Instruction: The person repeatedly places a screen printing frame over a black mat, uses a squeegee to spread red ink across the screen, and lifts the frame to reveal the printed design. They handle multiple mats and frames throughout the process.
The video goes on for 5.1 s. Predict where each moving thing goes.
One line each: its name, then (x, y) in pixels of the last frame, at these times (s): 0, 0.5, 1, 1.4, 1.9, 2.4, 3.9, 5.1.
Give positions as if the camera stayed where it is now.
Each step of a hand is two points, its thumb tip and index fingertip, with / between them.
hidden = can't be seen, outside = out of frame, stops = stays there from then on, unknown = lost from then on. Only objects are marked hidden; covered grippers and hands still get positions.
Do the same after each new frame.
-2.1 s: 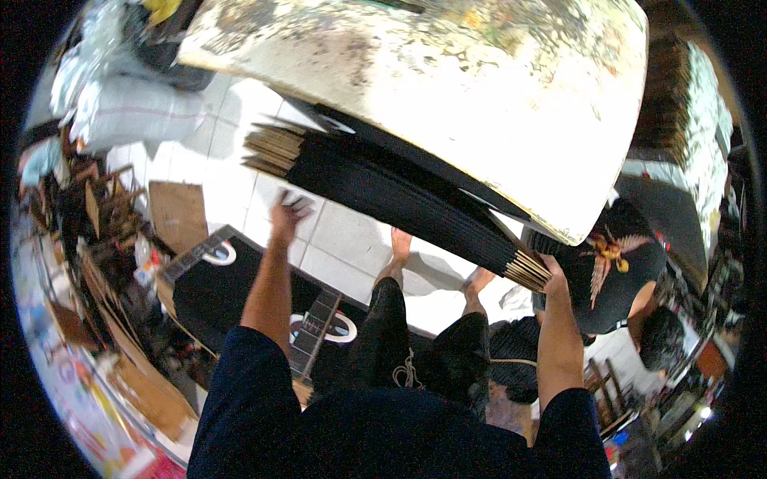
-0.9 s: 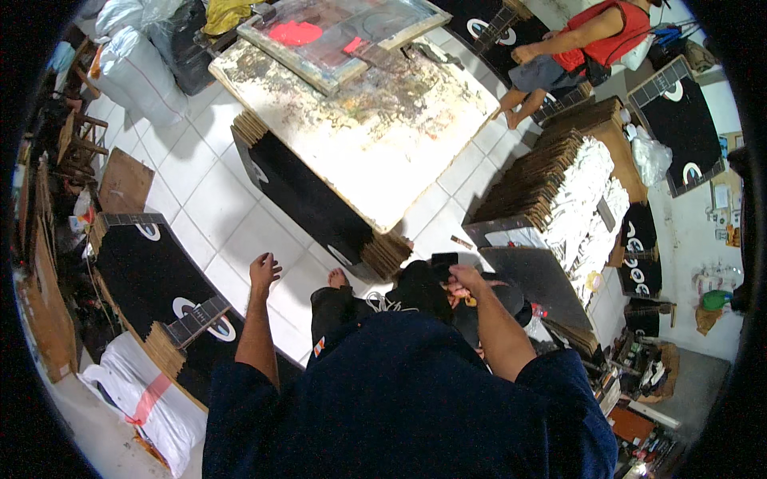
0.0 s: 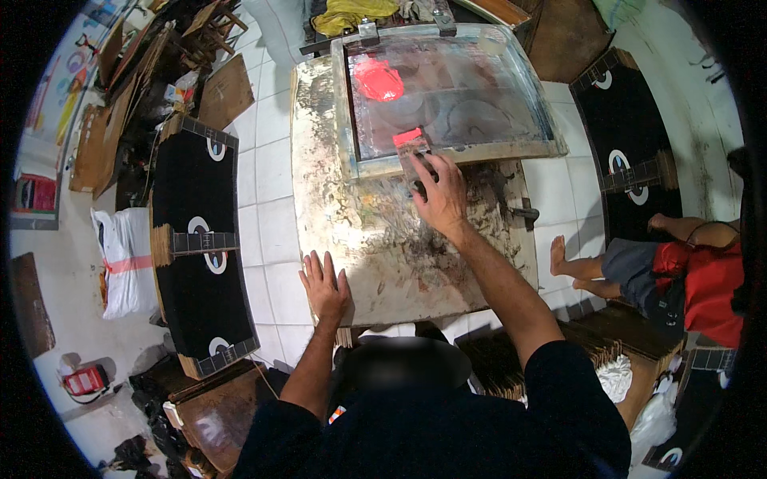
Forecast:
left hand: (342, 273)/(326, 253) (335, 276)/(321, 257) (330, 223)/(321, 227) (311, 256)/(297, 266) (306, 273)/(293, 287) (311, 261)/(295, 277) (385, 228)/(354, 226) (391, 230)/(354, 224)
right hand: (420, 193)/(417, 160) (536, 212)/(556, 200) (511, 225)/(513, 223) (455, 201)/(456, 193) (436, 153)/(439, 150) (436, 230)/(428, 226) (504, 64)/(503, 70) (505, 61)/(503, 63)

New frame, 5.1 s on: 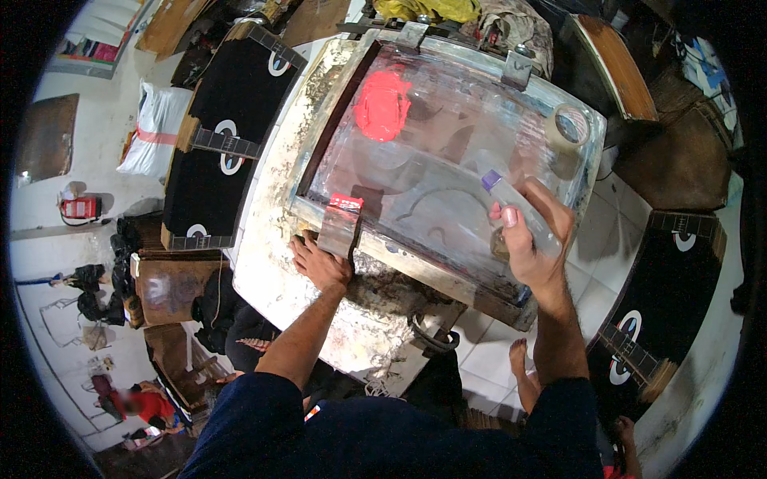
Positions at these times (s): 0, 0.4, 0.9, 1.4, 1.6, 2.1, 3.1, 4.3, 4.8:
screen printing frame: (446, 168) (446, 168) (446, 168) (446, 168) (446, 168) (446, 168) (436, 147) hidden hidden
small squeegee with red ink: (339, 225) (339, 225) (339, 225) (339, 225) (339, 225) (339, 225) (330, 203) hidden hidden
clear spray bottle with purple nozzle: (521, 213) (517, 220) (571, 280) hidden hidden hidden hidden hidden hidden
left hand: (334, 253)/(302, 231) (323, 253)/(293, 236) (281, 227)/(264, 238) (254, 235)/(244, 243) (251, 238)/(241, 244) (277, 238)/(265, 242) (263, 177)/(310, 179) (284, 254)/(283, 250) (259, 283)/(260, 282)
right hand: (497, 207)/(506, 199) (494, 217)/(505, 207) (563, 275)/(574, 272) (408, 248)/(413, 237) (395, 233)/(403, 227) (450, 275)/(457, 269) (337, 221)/(343, 199) unknown

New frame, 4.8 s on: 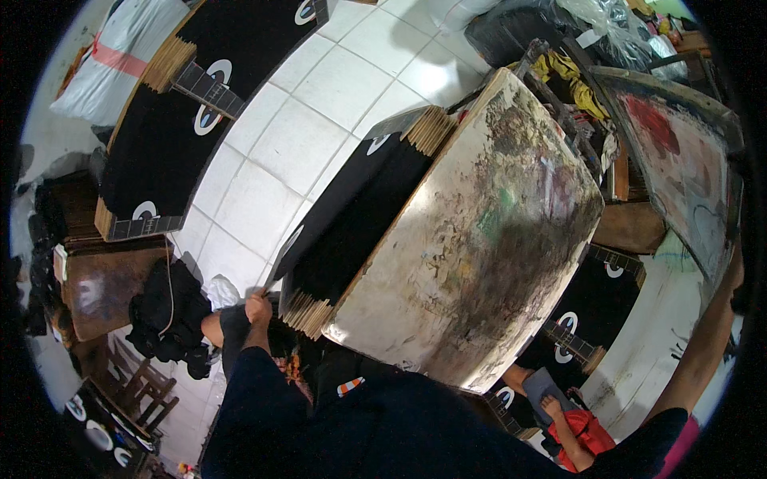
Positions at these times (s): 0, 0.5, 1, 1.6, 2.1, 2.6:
screen printing frame: hidden (666, 146) (659, 165) (660, 166) (656, 183) (657, 195)
black mat with eye prints on board: (330, 204) (377, 140) (507, 311) (436, 197) (479, 253) (457, 251)
left hand: (264, 294)/(263, 291) (370, 161)/(363, 161) (528, 424)/(549, 414) (270, 252)/(267, 257) (337, 261)/(335, 274) (344, 292)/(312, 275)

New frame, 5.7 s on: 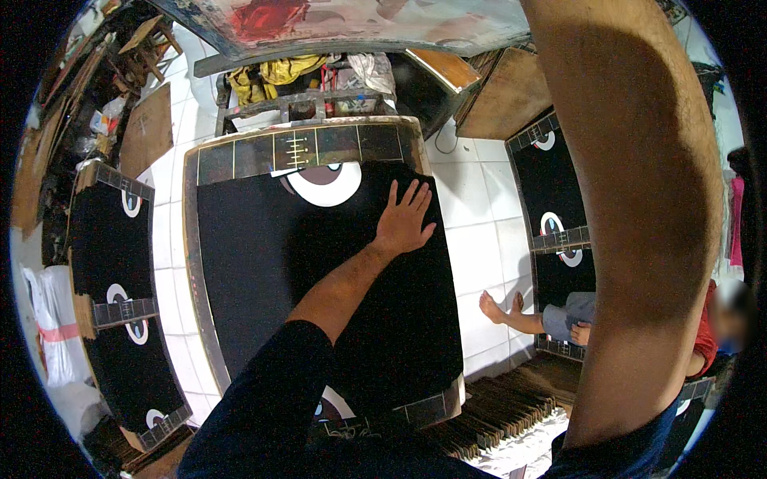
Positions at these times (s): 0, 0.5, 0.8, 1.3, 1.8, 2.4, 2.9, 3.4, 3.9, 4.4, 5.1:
screen printing frame: hidden (341, 21) (349, 26) (352, 212) (354, 202) (346, 205) (341, 203) (337, 201) stops
small squeegee with red ink: hidden hidden hidden (349, 225) (291, 156) (300, 180) (284, 147) (289, 150) (287, 148) (287, 143) (307, 192)
black mat with eye prints on board: (324, 275) (321, 280) (300, 331) stops
left hand: (432, 226)/(428, 193) (447, 363)/(456, 334) (448, 346)/(452, 314) (241, 302)/(268, 285) (308, 321)/(253, 293) (306, 318)/(257, 293) (306, 320)/(257, 294) (306, 320)/(257, 294) (304, 321)/(257, 294) (303, 323)/(258, 295) (306, 314)/(254, 290)

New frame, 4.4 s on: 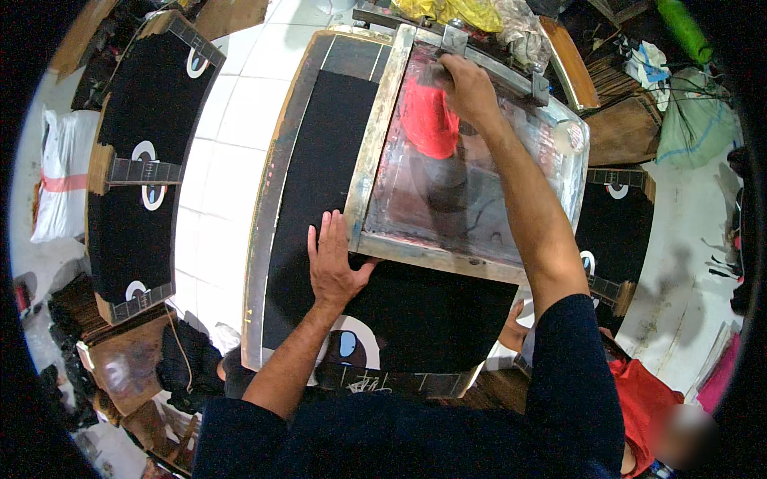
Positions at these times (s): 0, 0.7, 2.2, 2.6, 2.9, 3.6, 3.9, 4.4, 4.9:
screen printing frame: (467, 156) (470, 157) (487, 180) (590, 151) (608, 88) (599, 45) (600, 44) (617, 51) (588, 32)
small squeegee with red ink: (439, 74) (443, 134) (467, 212) (642, 104) (662, 64) hidden hidden hidden hidden
black mat with eye prints on board: hidden hidden hidden hidden hidden (259, 234) (222, 218) (237, 386) (307, 249)
left hand: (369, 259)/(339, 214) (381, 253)/(339, 208) (386, 254)/(341, 215) (276, 181)/(234, 149) (257, 288)/(256, 283) (230, 321)/(228, 317) (190, 250)/(187, 253) (303, 441)/(308, 443) (265, 312)/(231, 308)
right hand: (449, 85)/(441, 69) (458, 141)/(451, 128) (474, 232)/(478, 207) (646, 116)/(659, 96) unknown

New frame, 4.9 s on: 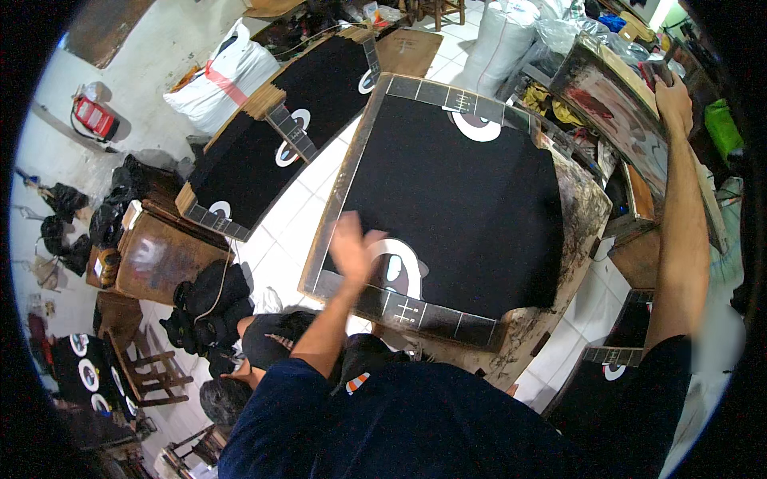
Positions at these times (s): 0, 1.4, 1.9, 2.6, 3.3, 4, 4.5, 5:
screen printing frame: (629, 126) (630, 149) (631, 146) (633, 140) (556, 209) (549, 206) stops
small squeegee with red ink: (659, 72) hidden hidden hidden (545, 177) (540, 153) (537, 189) (541, 171)
black mat with eye prints on board: (443, 210) (482, 255) (480, 257) (488, 250) (468, 259) stops
left hand: (383, 243)/(357, 226) (368, 261)/(350, 242) (369, 257)/(351, 236) (385, 249)/(370, 221) (474, 230)/(454, 205) (469, 253)/(464, 207) (473, 245)/(468, 202) (470, 244)/(468, 204)
right hand: (656, 73)/(666, 68) (663, 69)/(673, 66) (663, 64)/(676, 64) (658, 84)/(671, 85) (551, 188)/(550, 171) (543, 163)/(545, 151) (547, 195)/(546, 183) (546, 176)/(545, 162)

